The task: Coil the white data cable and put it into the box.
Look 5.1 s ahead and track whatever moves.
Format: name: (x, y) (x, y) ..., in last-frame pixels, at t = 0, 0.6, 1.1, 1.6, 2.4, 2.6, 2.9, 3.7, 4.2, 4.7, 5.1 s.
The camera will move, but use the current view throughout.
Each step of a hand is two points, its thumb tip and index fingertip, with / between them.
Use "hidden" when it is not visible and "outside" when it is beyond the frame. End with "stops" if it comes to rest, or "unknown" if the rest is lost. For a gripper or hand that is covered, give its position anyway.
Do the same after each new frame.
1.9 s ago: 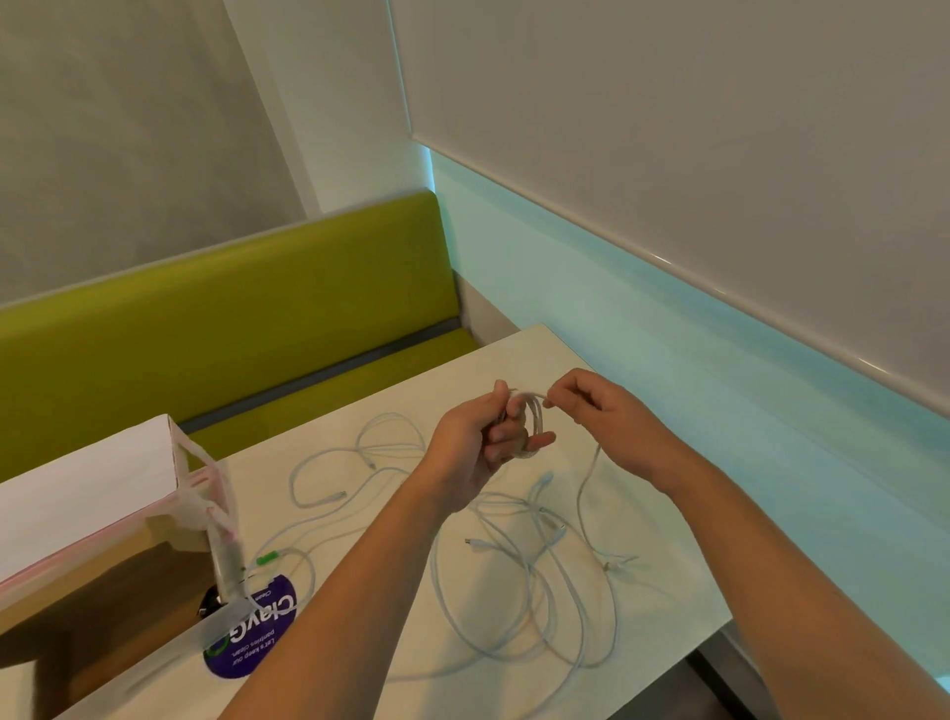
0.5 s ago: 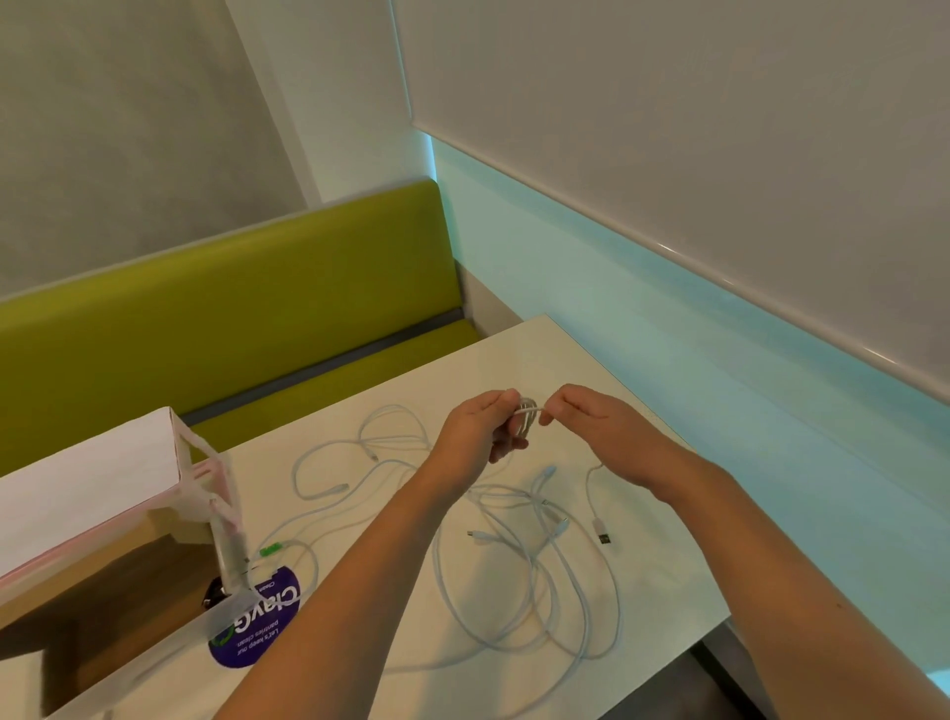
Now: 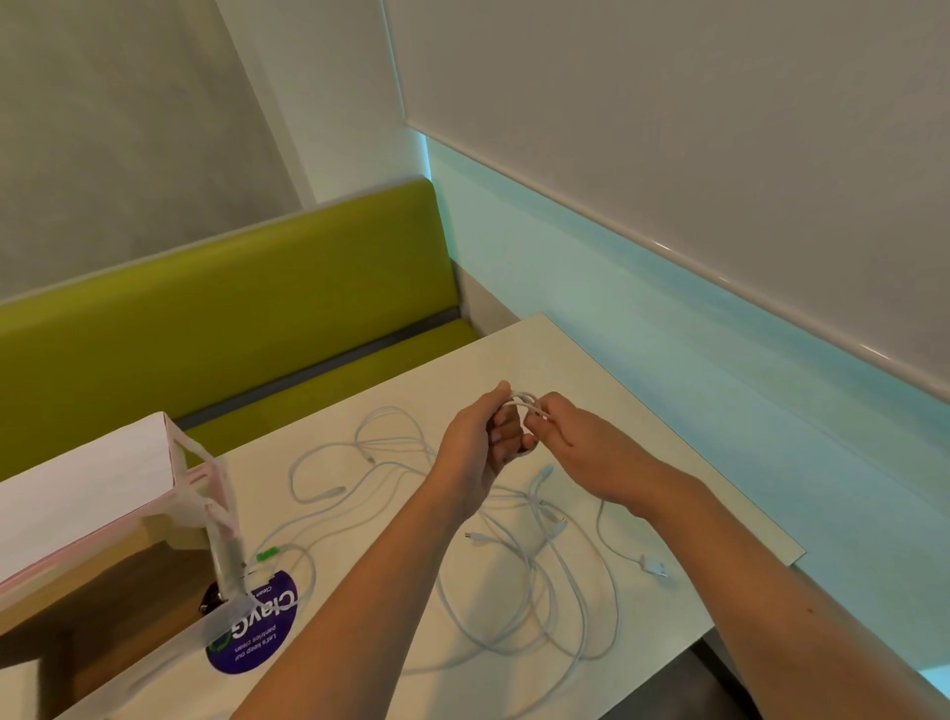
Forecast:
white USB cable: (527, 404) (516, 404) (528, 419) (535, 406) (525, 402) (529, 400) (533, 402) (494, 400) (514, 421) (511, 410) (508, 403)
left hand: (509, 383)/(499, 424) (490, 382)/(492, 417) (497, 380)/(527, 379) (514, 398)/(514, 372) (526, 396)/(519, 371) (523, 400)/(535, 392) (510, 401)/(522, 403) (464, 393)/(472, 391) (487, 414)/(493, 409) (490, 400)/(495, 398) (487, 395)/(492, 392)
right hand: (528, 414)/(535, 431) (525, 407)/(521, 442) (540, 402)/(546, 437) (550, 388)/(552, 426) (545, 390)/(547, 423) (550, 387)/(555, 418) (551, 389)/(556, 418) (555, 479)/(551, 476) (562, 412)/(558, 411) (528, 420)/(510, 430) (497, 438)/(486, 432)

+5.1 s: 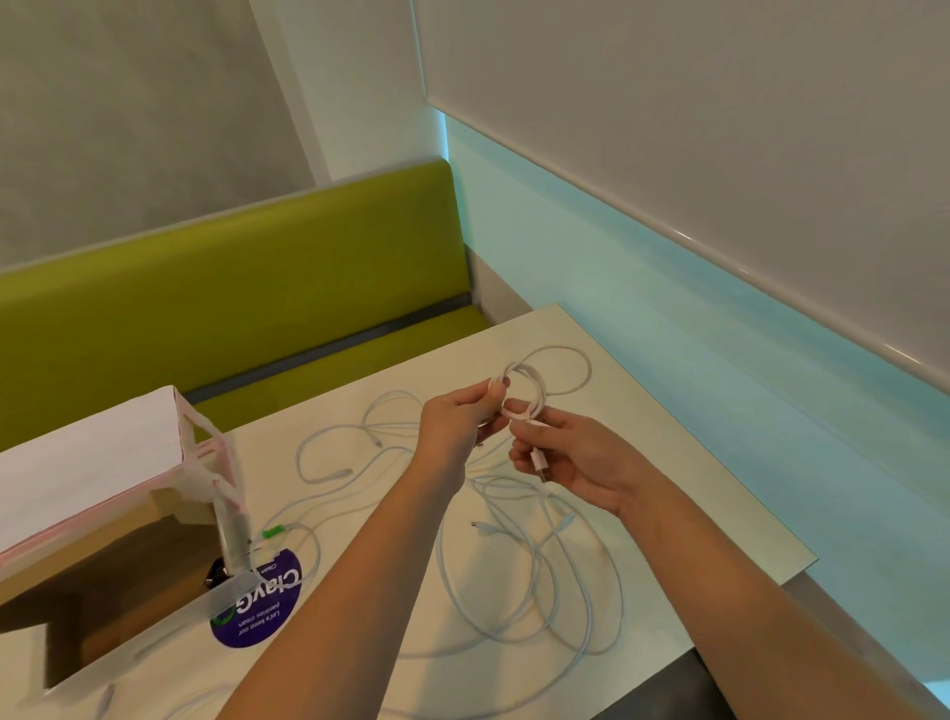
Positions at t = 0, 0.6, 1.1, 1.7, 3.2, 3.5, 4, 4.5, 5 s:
white USB cable: (524, 393) (478, 346) (505, 368) (515, 399) (509, 399) (517, 397) (494, 385) (490, 385) (493, 413)
left hand: (503, 384)/(508, 382) (459, 348)/(461, 340) (478, 362)/(482, 354) (504, 403)/(500, 351) (493, 384)/(490, 369) (504, 383)/(501, 369) (471, 367)/(470, 353) (462, 366)/(465, 358) (480, 430)/(480, 397)
right hand: (512, 429)/(500, 422) (523, 479)/(528, 476) (516, 398)/(508, 386) (533, 398)/(530, 406) (531, 392)/(519, 383) (517, 403)/(532, 386) (525, 468)/(517, 441) (540, 479)/(537, 467) (522, 436)/(527, 454)

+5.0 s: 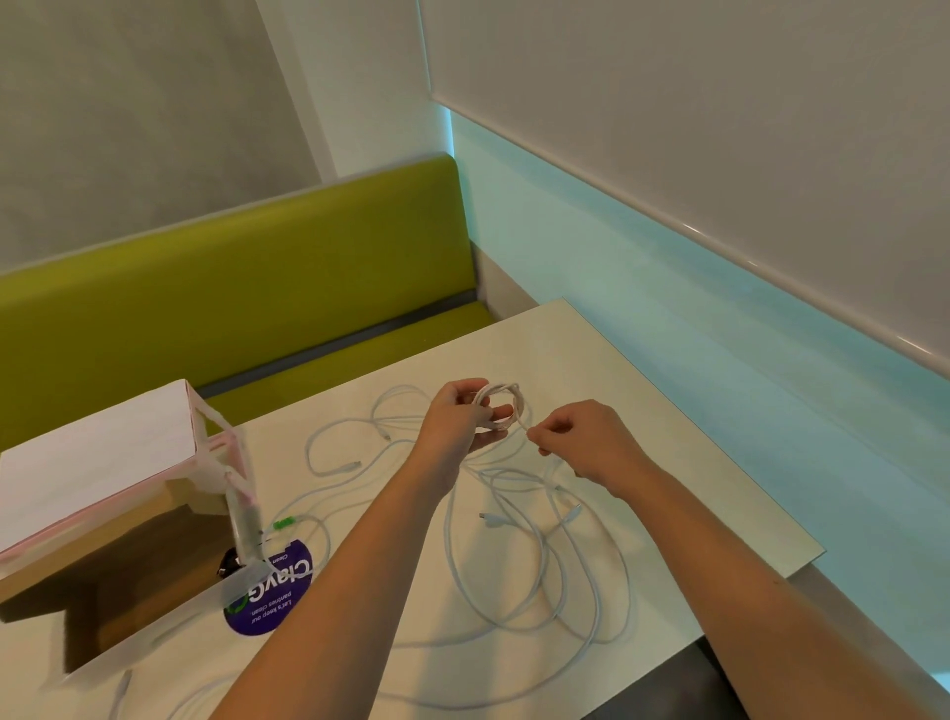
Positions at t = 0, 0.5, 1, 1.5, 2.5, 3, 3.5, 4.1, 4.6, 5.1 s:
white USB cable: (502, 405) (509, 407) (503, 405) (513, 420) (514, 415) (510, 414) (479, 438) (330, 509) (213, 560) (221, 554)
left hand: (489, 421)/(488, 390) (499, 412)/(504, 407) (482, 380)/(493, 413) (507, 389)/(515, 408) (495, 395)/(501, 406) (487, 386)/(491, 388) (453, 423)/(460, 419) (303, 509)/(310, 510) (189, 571)/(197, 559) (194, 562)/(197, 558)
right hand: (530, 427)/(535, 446) (535, 418)/(536, 428) (525, 392)/(530, 403) (525, 398)/(536, 404) (545, 406)/(525, 402) (510, 439)/(512, 414) (490, 441)/(480, 443) (337, 527)/(347, 498) (210, 561)/(232, 539) (236, 550)/(245, 532)

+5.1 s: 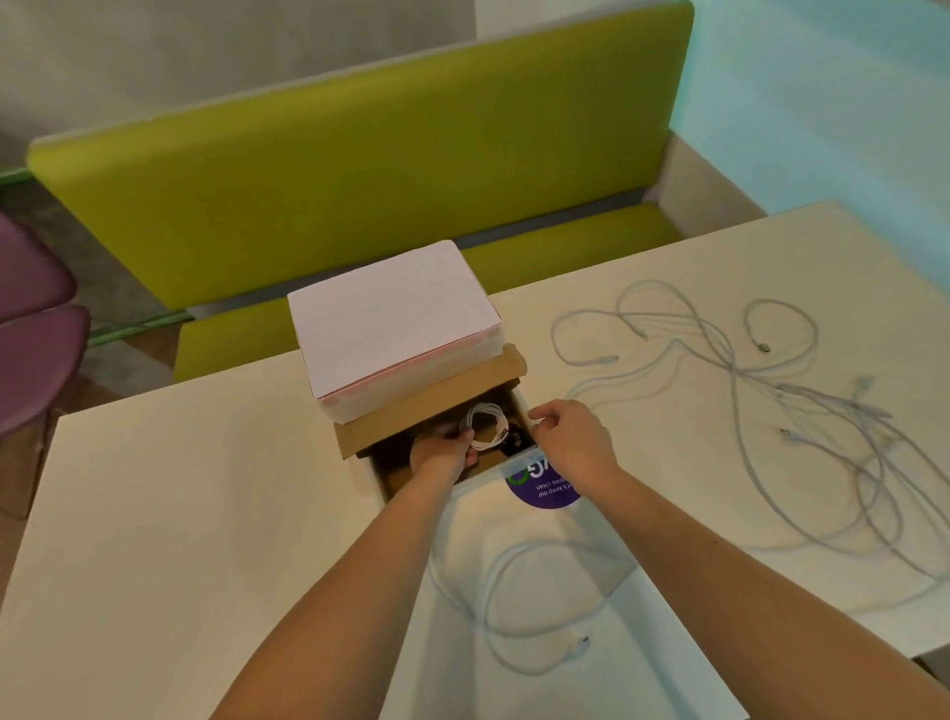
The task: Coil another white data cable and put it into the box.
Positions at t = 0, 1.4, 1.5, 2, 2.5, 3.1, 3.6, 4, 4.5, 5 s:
white USB cable with green tie: (672, 344) (613, 417) (627, 401) (720, 377) (788, 286) (720, 299) (776, 307) (797, 273) (781, 303) (764, 303)
left hand: (470, 430)/(462, 427) (568, 466)/(568, 442) (592, 468)/(591, 425) (652, 407)/(646, 411) (755, 259)/(798, 287) (827, 181)/(835, 169) (811, 268)/(817, 299) (852, 242)/(906, 263) (865, 205)/(917, 202) (891, 223)/(879, 229)
right hand: (539, 425)/(537, 409) (615, 439)/(620, 445) (636, 420)/(640, 425) (785, 356)/(810, 346) (827, 304)/(818, 309) (788, 298)/(777, 305) (900, 256)/(862, 271) (910, 227)/(893, 242) (808, 351)/(781, 366) (876, 311)/(858, 305)

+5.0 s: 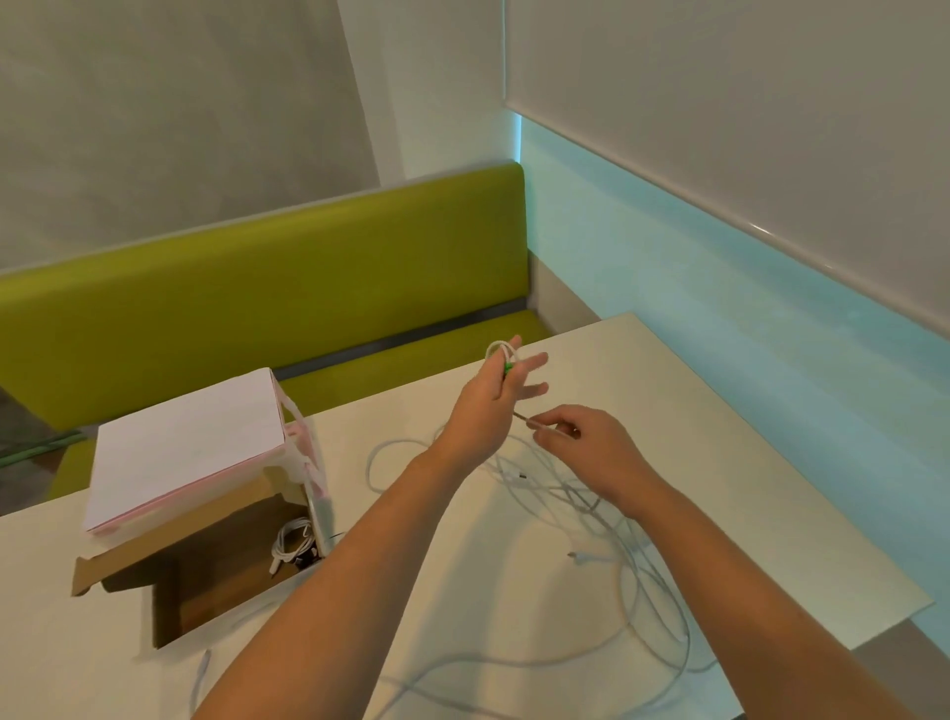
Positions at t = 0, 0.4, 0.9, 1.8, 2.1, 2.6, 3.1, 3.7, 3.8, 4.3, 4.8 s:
white USB cable with green tie: (517, 414) (560, 410) (570, 386) (507, 377) (527, 398) (516, 388) (501, 391) (560, 419) (554, 412) (550, 406) (554, 415)
left hand: (525, 361)/(539, 361) (543, 396)/(539, 430) (496, 358)/(509, 385) (475, 364)/(502, 381) (502, 369)/(517, 386) (490, 353)/(516, 372) (479, 358)/(521, 358) (550, 397)/(556, 438) (544, 391)/(546, 437) (525, 372)/(529, 409) (530, 374)/(545, 408)
right hand: (537, 429)/(528, 423) (570, 415)/(569, 395) (586, 478)/(584, 454) (623, 357)/(610, 353) (597, 422)/(590, 398) (582, 417)/(567, 407) (574, 430)/(551, 430) (566, 409)/(575, 423) (574, 398)/(573, 415) (551, 407)/(550, 427) (571, 395)/(572, 421)

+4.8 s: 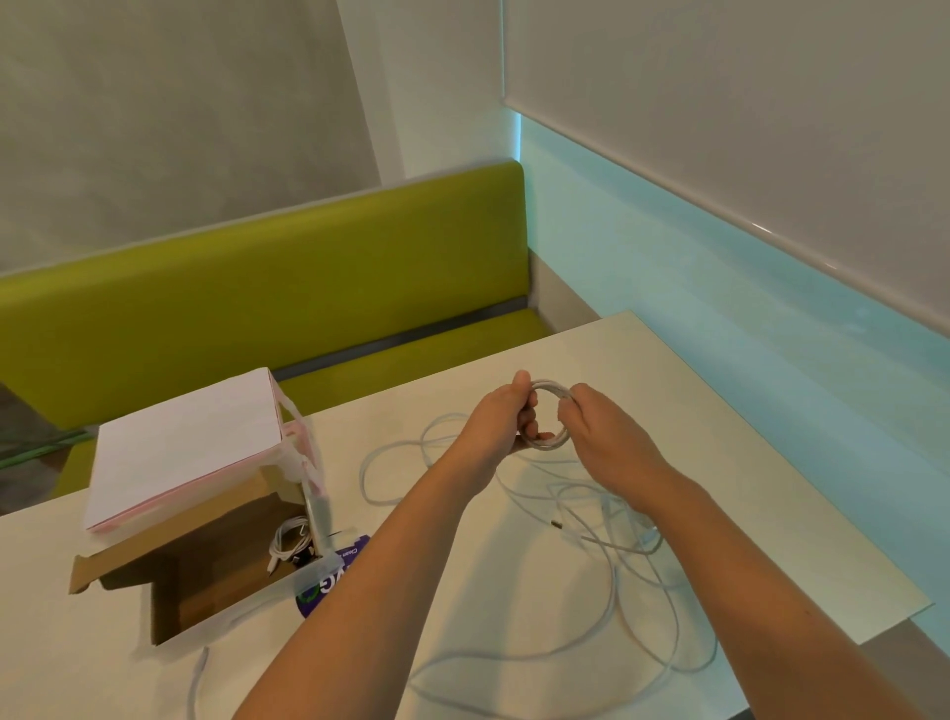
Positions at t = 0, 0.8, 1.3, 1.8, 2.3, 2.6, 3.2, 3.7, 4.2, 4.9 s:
white USB cable with green tie: (546, 414) (538, 413) (541, 425) (550, 405) (547, 402) (552, 396) (498, 356) (511, 370) (553, 394) (551, 385)
left hand: (523, 373)/(537, 407) (498, 372)/(513, 396) (504, 366)/(520, 383) (539, 388)/(534, 370) (543, 387)/(534, 368) (531, 381)/(547, 374) (471, 350)/(487, 347) (485, 364)/(500, 364) (528, 387)/(540, 386) (525, 379)/(531, 374)
right hand: (564, 394)/(565, 420) (564, 395)/(560, 427) (560, 409)/(561, 442) (573, 388)/(564, 420) (569, 386)/(562, 418) (576, 377)/(567, 407) (564, 428)/(555, 426) (622, 431)/(607, 421) (603, 390)/(593, 385) (553, 399)/(544, 409)

